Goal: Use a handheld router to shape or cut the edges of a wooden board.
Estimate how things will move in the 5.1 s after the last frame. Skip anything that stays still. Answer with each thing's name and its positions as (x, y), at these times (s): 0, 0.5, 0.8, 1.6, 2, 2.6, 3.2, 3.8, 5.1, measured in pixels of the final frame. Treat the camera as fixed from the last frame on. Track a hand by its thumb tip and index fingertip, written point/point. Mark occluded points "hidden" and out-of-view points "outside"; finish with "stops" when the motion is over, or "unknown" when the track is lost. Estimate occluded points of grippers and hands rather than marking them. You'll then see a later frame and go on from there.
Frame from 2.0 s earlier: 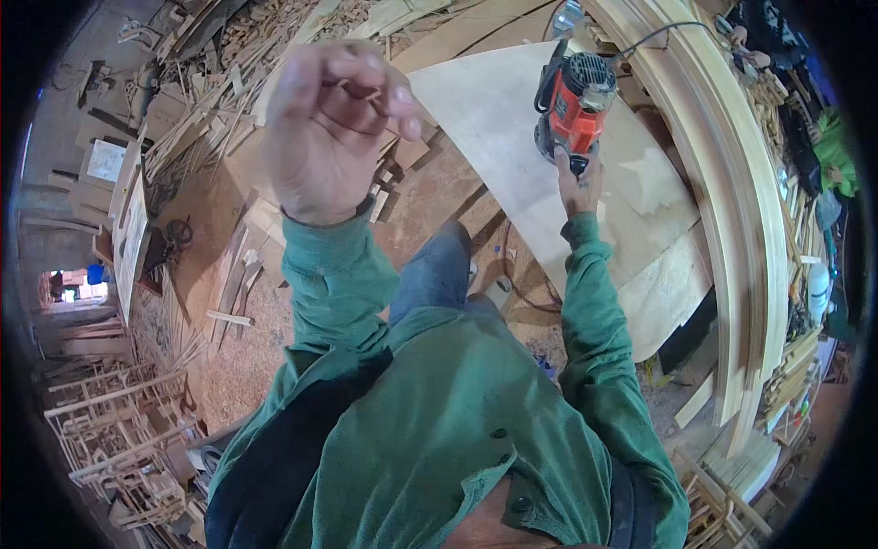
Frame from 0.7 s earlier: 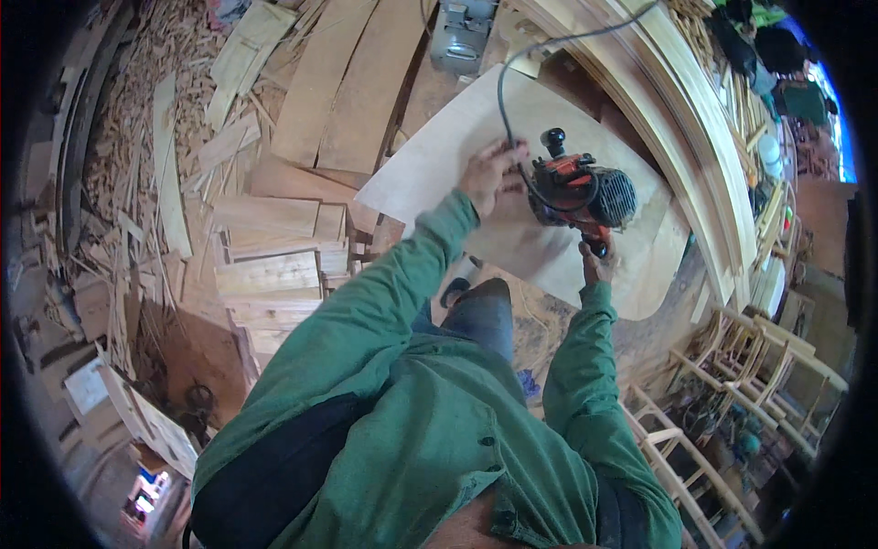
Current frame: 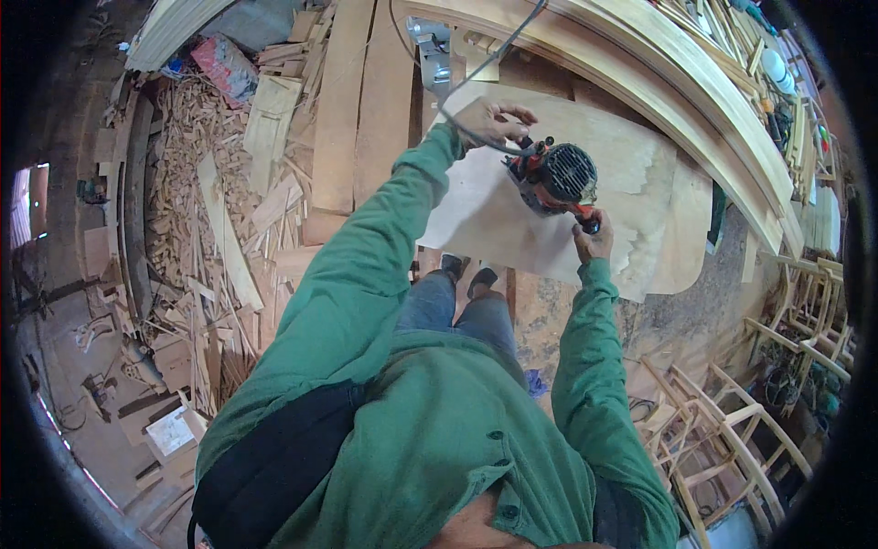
orange and black plunge router: (556, 178) (558, 185) (565, 200) (560, 199) (556, 200) (558, 210) (555, 202) (556, 201) (559, 195)
left hand: (522, 138)/(535, 123) (531, 158)/(546, 152) (536, 165)/(549, 160) (535, 140)/(532, 143) (529, 139)/(528, 145) (538, 156)/(525, 165) (538, 150)/(517, 159) (532, 156)/(520, 159) (537, 145)/(525, 160)
right hand: (577, 228)/(584, 219) (578, 232)/(587, 221) (603, 225)/(603, 227) (601, 224)/(595, 224) (595, 222)/(589, 224) (597, 236)/(592, 239) (593, 231)/(588, 227) (594, 227)/(589, 224) (599, 219)/(593, 221)

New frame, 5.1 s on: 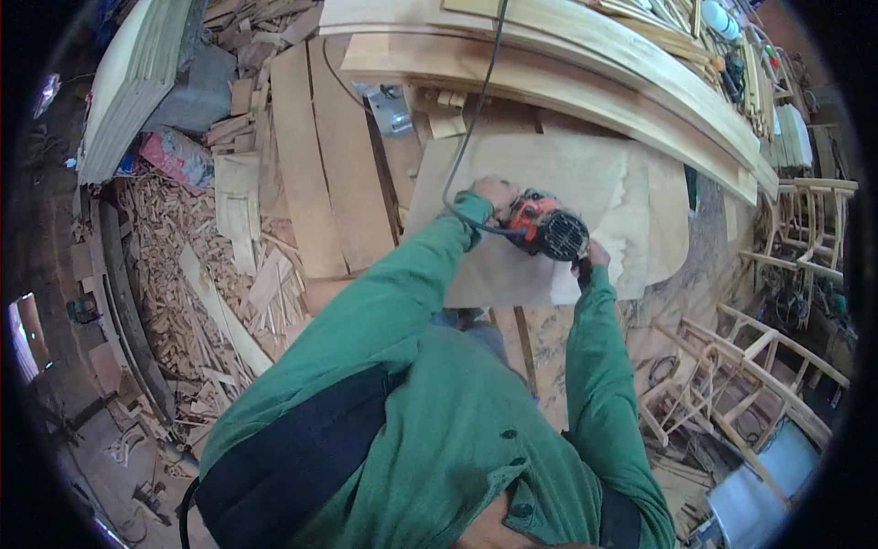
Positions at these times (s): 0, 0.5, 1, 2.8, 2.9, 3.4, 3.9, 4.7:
orange and black plunge router: (546, 226) (550, 231) (553, 234) (559, 243) (554, 241) (556, 244) (534, 234) (527, 241)
left hand: (516, 187)/(507, 202) (519, 188)/(502, 188) (527, 196)/(520, 189) (534, 197)/(524, 195) (528, 194)/(519, 192) (529, 198)/(521, 196) (506, 191)/(501, 187) (502, 196)/(501, 192)
right hand: (587, 237)/(581, 239) (589, 242)/(585, 241) (594, 246)/(590, 244) (602, 258)/(598, 251) (600, 254)/(594, 246) (602, 256)/(596, 250) (579, 248)/(579, 242) (574, 256)/(571, 248)

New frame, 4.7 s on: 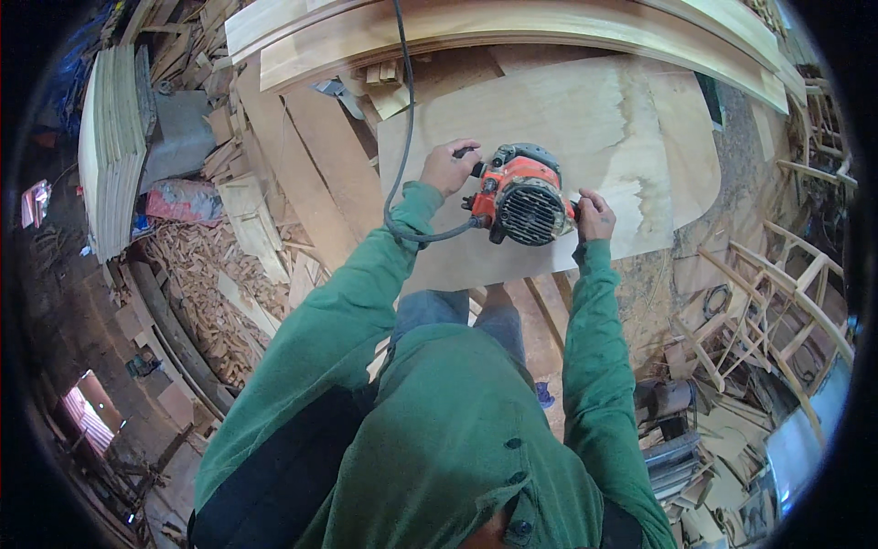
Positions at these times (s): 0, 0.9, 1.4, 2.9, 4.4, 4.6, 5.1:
left hand: (476, 154)/(476, 148) (480, 155)/(480, 147) (484, 152)/(484, 144) (493, 148)/(494, 146) (496, 194)/(498, 169) (498, 197)/(503, 177) (475, 146)/(468, 119)
right hand: (582, 200)/(578, 190) (582, 193)/(580, 185) (587, 194)/(582, 186) (551, 160)/(556, 157) (559, 160)/(552, 164) stops

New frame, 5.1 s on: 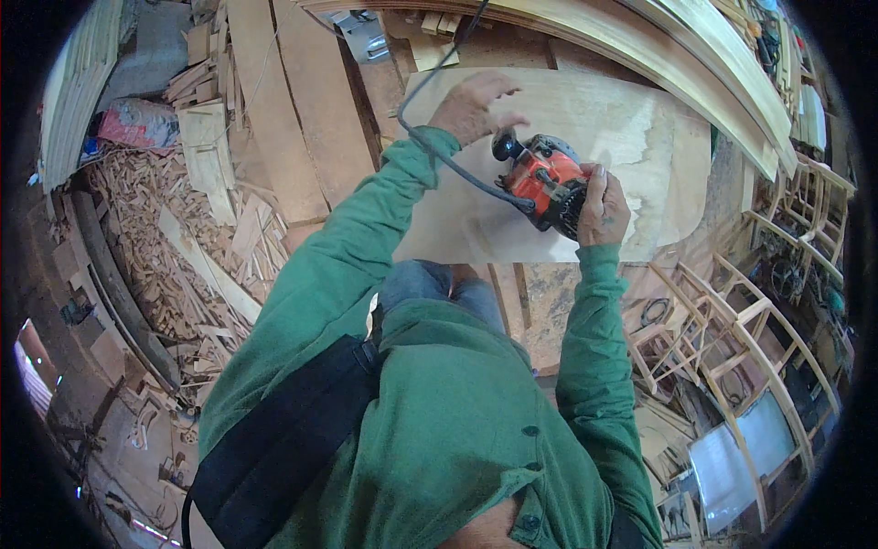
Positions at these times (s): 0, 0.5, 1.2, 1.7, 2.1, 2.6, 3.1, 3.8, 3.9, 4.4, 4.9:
orange and black plunge router: (550, 184) (551, 185) (551, 184) (548, 182) (550, 182) (550, 182) (551, 184) (549, 182) (547, 183) (548, 181) (540, 168)
left hand: (521, 130)/(520, 101) (530, 160)/(541, 110) (533, 165)/(555, 111) (532, 134)/(538, 69) (541, 136)/(554, 78) (535, 138)/(549, 77) (534, 162)/(560, 106) (535, 167)/(554, 114) (538, 151)/(545, 101) (493, 160)/(491, 156) (499, 167)/(490, 173)

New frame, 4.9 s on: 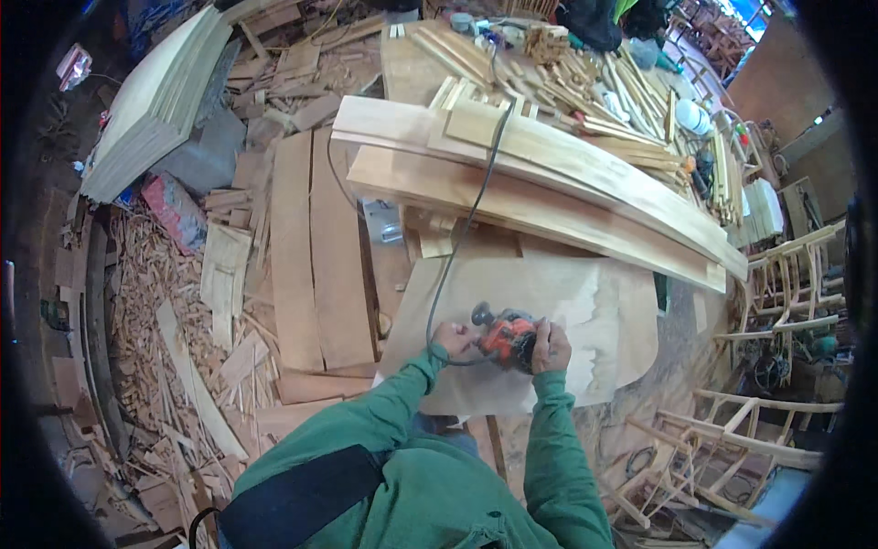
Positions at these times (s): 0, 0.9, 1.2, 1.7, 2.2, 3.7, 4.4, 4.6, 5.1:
orange and black plunge router: (510, 338) (511, 325) (510, 321) (510, 321) (510, 321) (501, 324) (520, 267) (526, 258) (530, 234)
pale stained plywood board: (501, 335) (501, 335) (501, 335) (503, 336) (498, 335) (498, 363) (508, 344) (516, 336) (518, 309)
left hand: (476, 337)/(469, 342) (469, 328)/(471, 320) (422, 366)/(405, 361) (384, 354)/(370, 358) (380, 357)/(363, 359) (358, 362)/(342, 355) (343, 312)/(310, 312) (349, 304)/(306, 296) (342, 284)/(316, 285)
right hand: (548, 322)/(541, 328) (574, 332)/(574, 326) (590, 389)/(587, 393) (597, 386)/(586, 388) (582, 388)/(582, 386) (588, 419)/(593, 414) (639, 389)/(641, 380) (654, 373)/(653, 364) (669, 340)/(665, 331)

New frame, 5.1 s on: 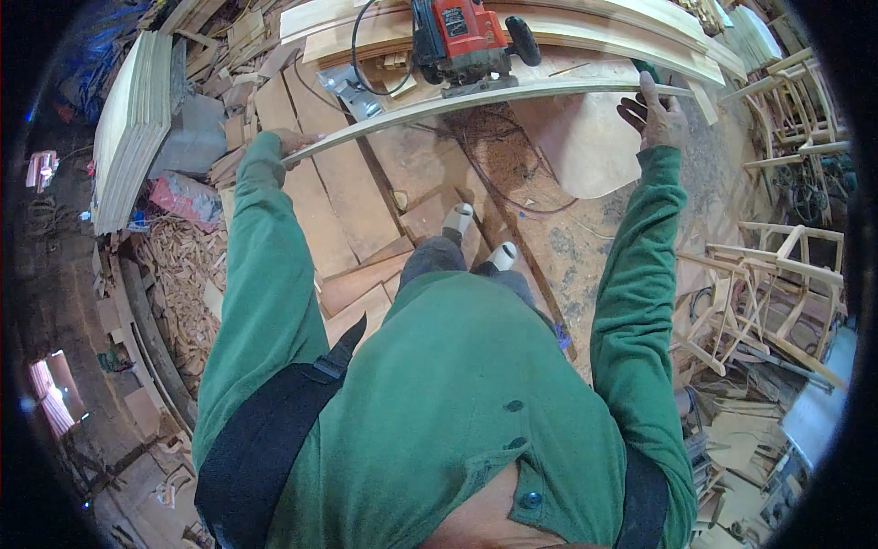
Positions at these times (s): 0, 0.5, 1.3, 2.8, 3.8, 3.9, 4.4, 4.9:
orange and black plunge router: (466, 36) (464, 34) (466, 33) (464, 37) (478, 47) (469, 44) (504, 66) (510, 80)
pale stained plywood board: (480, 97) (481, 93) (472, 91) (467, 94) (466, 113) (459, 111) (469, 120) (481, 137)
left hand: (323, 142)/(305, 158) (322, 134)/(307, 156) (393, 130)/(385, 109) (383, 131)/(386, 114) (424, 38)/(424, 47) (420, 54)/(421, 55) (443, 40)/(452, 45) (450, 50)/(458, 52)
right hand: (643, 78)/(643, 82) (640, 70)/(645, 84) (645, 66)/(646, 79) (642, 57)/(658, 78) (592, 51)/(602, 79) (589, 40)/(596, 70) (607, 57)/(607, 86) (616, 98)/(616, 122)

